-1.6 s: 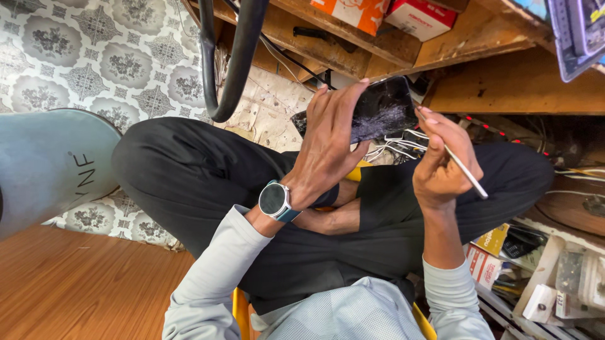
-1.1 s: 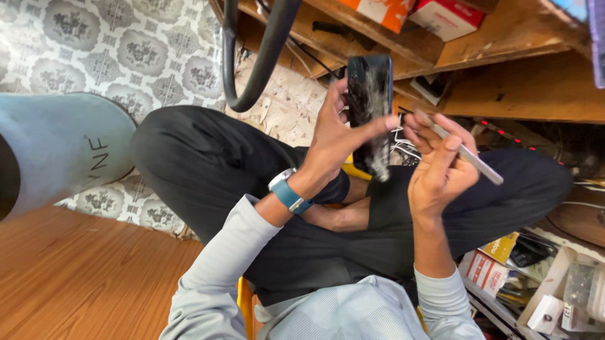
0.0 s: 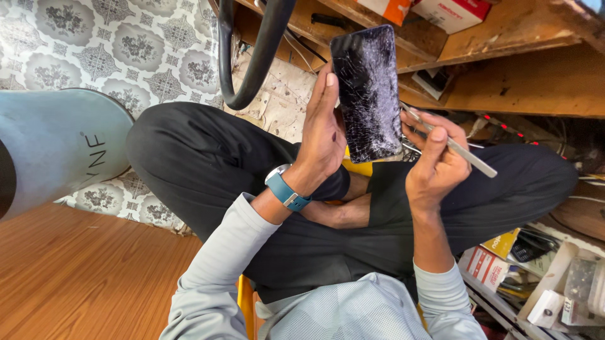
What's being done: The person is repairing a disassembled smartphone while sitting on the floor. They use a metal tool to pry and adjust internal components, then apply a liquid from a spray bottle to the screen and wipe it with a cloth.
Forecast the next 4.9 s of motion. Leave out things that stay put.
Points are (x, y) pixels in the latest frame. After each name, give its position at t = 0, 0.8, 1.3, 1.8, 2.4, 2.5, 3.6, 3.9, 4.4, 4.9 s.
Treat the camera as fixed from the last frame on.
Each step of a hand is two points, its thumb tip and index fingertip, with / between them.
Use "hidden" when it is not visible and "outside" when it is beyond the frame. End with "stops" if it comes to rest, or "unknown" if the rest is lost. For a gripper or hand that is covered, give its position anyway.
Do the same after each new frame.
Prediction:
smartphone with cracked screen: (367, 94) (360, 88) (358, 80) (386, 94) (401, 116) (400, 122) (344, 98) (349, 97) stops
thin metal pry tool: (450, 142) (532, 145) (435, 139) (509, 116) (431, 185) (407, 216) (359, 200) (360, 193) (360, 197) (365, 194)
left hand: (329, 78)/(348, 55) (321, 76)/(334, 51) (314, 71)/(329, 44) (359, 87)/(368, 63) (332, 116)/(335, 81) (327, 113)/(382, 110) (303, 95)/(359, 79) (311, 95)/(362, 83) (308, 95)/(357, 81) (315, 98)/(363, 87)
right hand: (440, 128)/(429, 115) (522, 146)/(512, 138) (428, 144)/(424, 130) (460, 107)/(485, 82) (438, 156)/(438, 149) (416, 177)/(406, 172) (359, 162)/(359, 161) (355, 158)/(358, 150) (347, 156)/(355, 149) (340, 168)/(355, 146)

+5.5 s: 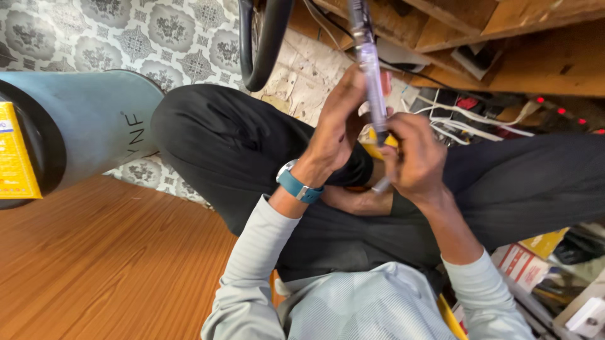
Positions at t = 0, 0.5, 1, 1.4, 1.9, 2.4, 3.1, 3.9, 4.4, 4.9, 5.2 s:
smartphone with cracked screen: (371, 71) (385, 76) (373, 74) (363, 67) (380, 71) (361, 67) (381, 80) (374, 79) (384, 64) (397, 76) (379, 82)
thin metal pry tool: (384, 183) (412, 169) (450, 168) (488, 166) (481, 168) (457, 171) (410, 158) (471, 144) (517, 133) (396, 249) (434, 186)
left hand: (355, 84)/(375, 61) (389, 101)/(382, 65) (384, 102)/(374, 60) (383, 93)/(353, 55) (386, 106)/(376, 53) (381, 94)/(352, 53) (379, 107)/(392, 52) (390, 96)/(386, 71) (411, 117)/(335, 38) (403, 114)/(339, 49) (405, 110)/(367, 67)
right hand: (373, 139)/(389, 120) (383, 134)/(403, 122) (382, 143)/(400, 118) (477, 148)/(468, 130) (473, 162)/(475, 118) (440, 154)/(432, 130) (379, 149)/(400, 129) (379, 142)/(393, 121) (464, 131)/(469, 96) (404, 181)/(377, 159) (436, 137)/(445, 112)

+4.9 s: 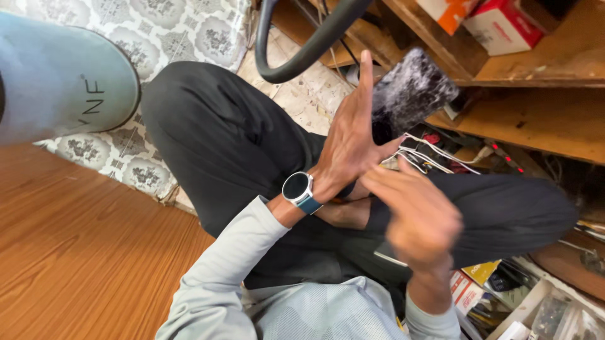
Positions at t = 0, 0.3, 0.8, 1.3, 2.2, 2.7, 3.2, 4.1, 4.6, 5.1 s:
smartphone with cracked screen: (406, 94) (385, 98) (420, 128) (401, 123) (402, 121) (399, 121) (397, 121) (400, 118) (372, 98) (374, 111)
thin metal pry tool: (392, 257) (429, 202) (474, 135) (528, 160) (473, 168) (468, 169) (436, 171) (451, 163) (504, 151) (504, 149)
left hand: (402, 132)/(361, 56) (407, 128)/(374, 82) (402, 164)/(393, 86) (405, 156)/(434, 91) (406, 147)/(426, 86) (406, 147)/(423, 81) (402, 142)/(420, 83) (401, 144)/(417, 89) (401, 127)/(431, 98) (406, 140)/(424, 123)
right hand: (408, 191)/(386, 167) (431, 158)/(441, 137) (452, 128)/(455, 126) (518, 140)/(520, 121) (464, 148)/(464, 135) (458, 146)/(459, 132) (434, 137)/(439, 128) (440, 128)/(440, 119) (486, 136)/(478, 128) (492, 140)/(479, 135)

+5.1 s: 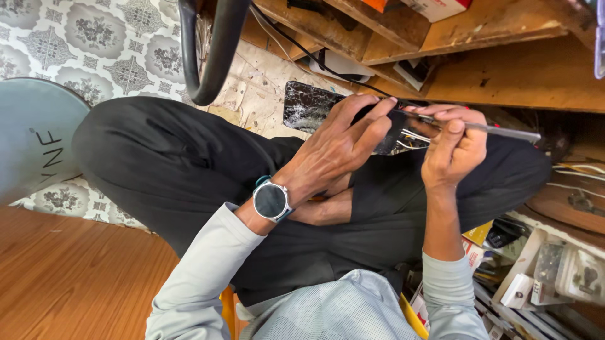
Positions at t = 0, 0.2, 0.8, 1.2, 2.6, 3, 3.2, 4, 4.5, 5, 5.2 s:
smartphone with cracked screen: (333, 113) (333, 113) (331, 115) (331, 114) (347, 121) (347, 119) (348, 115) (352, 111) stops
thin metal pry tool: (473, 127) (475, 124) (472, 130) (471, 130) (421, 135) (413, 147) (406, 152) (413, 162) (403, 167) (429, 127) (452, 130)
left hand: (372, 136)/(384, 118) (371, 136)/(382, 122) (372, 135)/(381, 120) (370, 135)/(379, 121) (373, 115)/(332, 81) (376, 115)/(332, 79) (376, 114)/(334, 79) (364, 136)/(326, 42) (370, 129)/(345, 71) (367, 129)/(352, 73) (369, 132)/(354, 65)
right hand: (458, 119)/(446, 114) (463, 118)/(450, 114) (456, 121)/(446, 116) (455, 121)/(446, 115) (403, 117)/(395, 104) (393, 126)/(393, 109) (383, 129)/(387, 111) (384, 131)/(389, 124) (382, 126)/(382, 121) (398, 112)/(394, 110) (416, 110)/(407, 111)

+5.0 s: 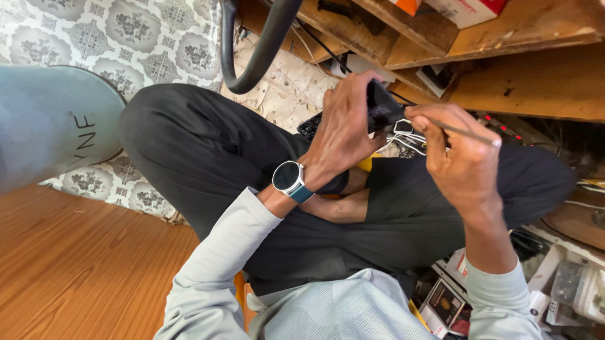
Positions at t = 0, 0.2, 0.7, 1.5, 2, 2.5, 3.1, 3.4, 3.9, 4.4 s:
smartphone with cracked screen: (376, 111) (376, 114) (361, 92) (374, 89) (394, 115) (387, 115) (385, 112) stops
thin metal pry tool: (452, 129) (475, 131) (430, 170) (421, 165) (460, 154) (482, 135) (486, 133) (482, 139) (478, 138) (466, 145)
left hand: (388, 132)/(378, 76) (391, 134)/(382, 68) (339, 52)/(317, 36) (308, 60)/(327, 53) (395, 148)/(398, 74) (386, 147)/(398, 80) (391, 146)/(392, 75) (390, 145)/(392, 75) stops
right hand: (422, 114)/(418, 112) (440, 112)/(431, 113) (417, 149)/(420, 131) (401, 132)/(424, 125) (437, 127)/(452, 107) (466, 116)/(466, 104) (471, 118)/(475, 110) (462, 123)/(462, 114) (459, 123)/(458, 115) (447, 126)/(449, 117)

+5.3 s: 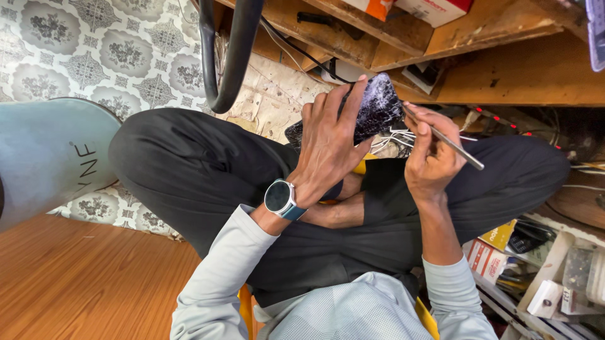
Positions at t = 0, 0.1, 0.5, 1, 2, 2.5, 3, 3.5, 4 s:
smartphone with cracked screen: (359, 113) (359, 113) (363, 113) (369, 109) (360, 123) (354, 106) (354, 92) (360, 78) (367, 76)
thin metal pry tool: (443, 138) (440, 140) (422, 157) (459, 151) hidden hidden hidden hidden hidden
black hot air gun with hose: hidden hidden hidden hidden hidden outside outside outside (436, 150)
left hand: (370, 141)/(362, 76) (370, 141)/(362, 77) (366, 142)/(364, 78) (384, 141)/(354, 77) (371, 117)/(358, 85) (363, 96)/(347, 70) (351, 86)/(336, 49) (320, 65)/(340, 45) (333, 69)/(344, 50)
right hand: (423, 121)/(421, 113) (420, 120)/(419, 113) (411, 118)/(411, 113) (445, 132)/(441, 117) outside outside unknown

